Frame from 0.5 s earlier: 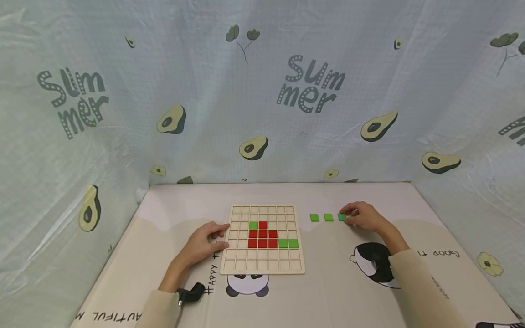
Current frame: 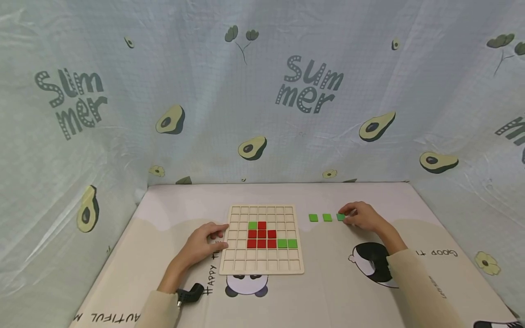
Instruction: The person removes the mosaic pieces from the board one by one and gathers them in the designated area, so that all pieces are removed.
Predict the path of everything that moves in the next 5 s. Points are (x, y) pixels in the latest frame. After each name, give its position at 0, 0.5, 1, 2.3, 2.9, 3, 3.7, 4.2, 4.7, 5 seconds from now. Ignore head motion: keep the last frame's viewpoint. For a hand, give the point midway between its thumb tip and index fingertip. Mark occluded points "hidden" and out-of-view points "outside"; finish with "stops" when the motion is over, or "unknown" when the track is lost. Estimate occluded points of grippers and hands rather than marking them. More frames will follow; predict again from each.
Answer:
right hand: (337, 218) (337, 218) (337, 218) (299, 211) (273, 215) (269, 216) (260, 223) stops

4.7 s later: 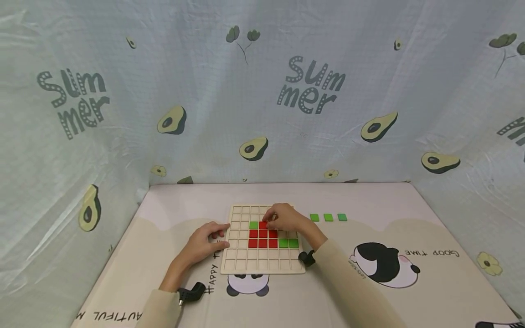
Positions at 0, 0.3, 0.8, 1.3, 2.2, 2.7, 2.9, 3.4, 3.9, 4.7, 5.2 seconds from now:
red square tile: (263, 225) (263, 225) (263, 225) (263, 224) (265, 223) (279, 218) (287, 216) (310, 212) (334, 212) (356, 216) (358, 216)
right hand: (261, 224) (262, 224) (261, 224) (259, 225) (260, 224) (275, 219) (282, 217) (306, 214) (331, 213) (352, 216) (354, 217)

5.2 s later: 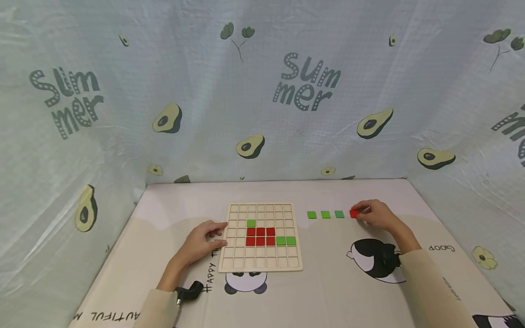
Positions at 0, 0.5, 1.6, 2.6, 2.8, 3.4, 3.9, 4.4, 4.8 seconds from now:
right hand: (351, 214) (350, 214) (349, 215) (336, 216) (326, 218) (295, 222) (275, 222) (258, 220) (251, 219)

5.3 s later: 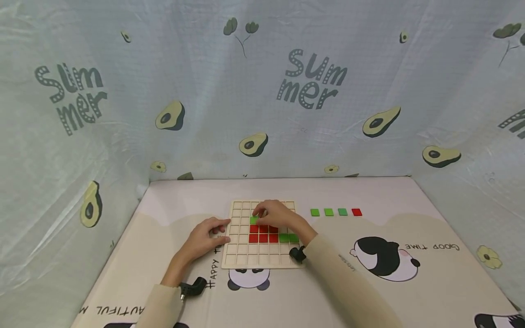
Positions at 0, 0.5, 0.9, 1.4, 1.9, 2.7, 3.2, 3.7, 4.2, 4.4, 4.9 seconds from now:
light green square tile: (254, 220) (254, 220) (254, 221) (254, 220) (254, 219) (254, 220) (257, 218) (274, 215) (302, 217) (312, 219) (319, 225)
right hand: (250, 219) (250, 221) (250, 220) (250, 220) (249, 220) (249, 221) (253, 218) (271, 215) (299, 218) (308, 220) (316, 225)

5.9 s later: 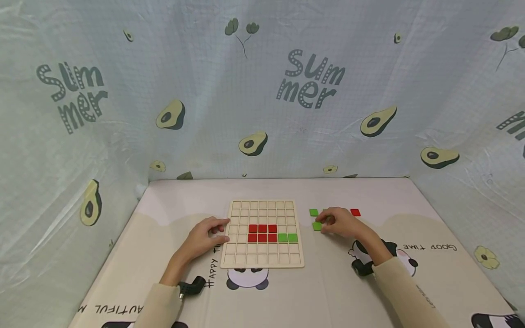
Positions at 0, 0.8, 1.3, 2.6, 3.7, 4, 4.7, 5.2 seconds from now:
right hand: (315, 226) (315, 226) (315, 226) (281, 219) (252, 227) stops

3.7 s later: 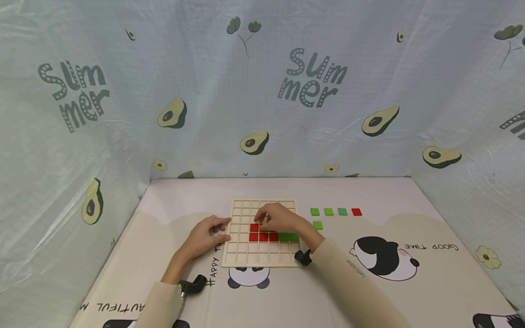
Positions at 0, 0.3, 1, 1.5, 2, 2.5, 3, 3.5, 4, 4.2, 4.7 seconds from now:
red square tile: (254, 228) (254, 228) (254, 228) (254, 228) (254, 227) (254, 227) (253, 227) (254, 227) (267, 220) (281, 217) (319, 220)
right hand: (253, 226) (251, 227) (250, 228) (250, 227) (250, 227) (250, 227) (250, 226) (249, 224) (263, 216) (278, 214) (316, 215)

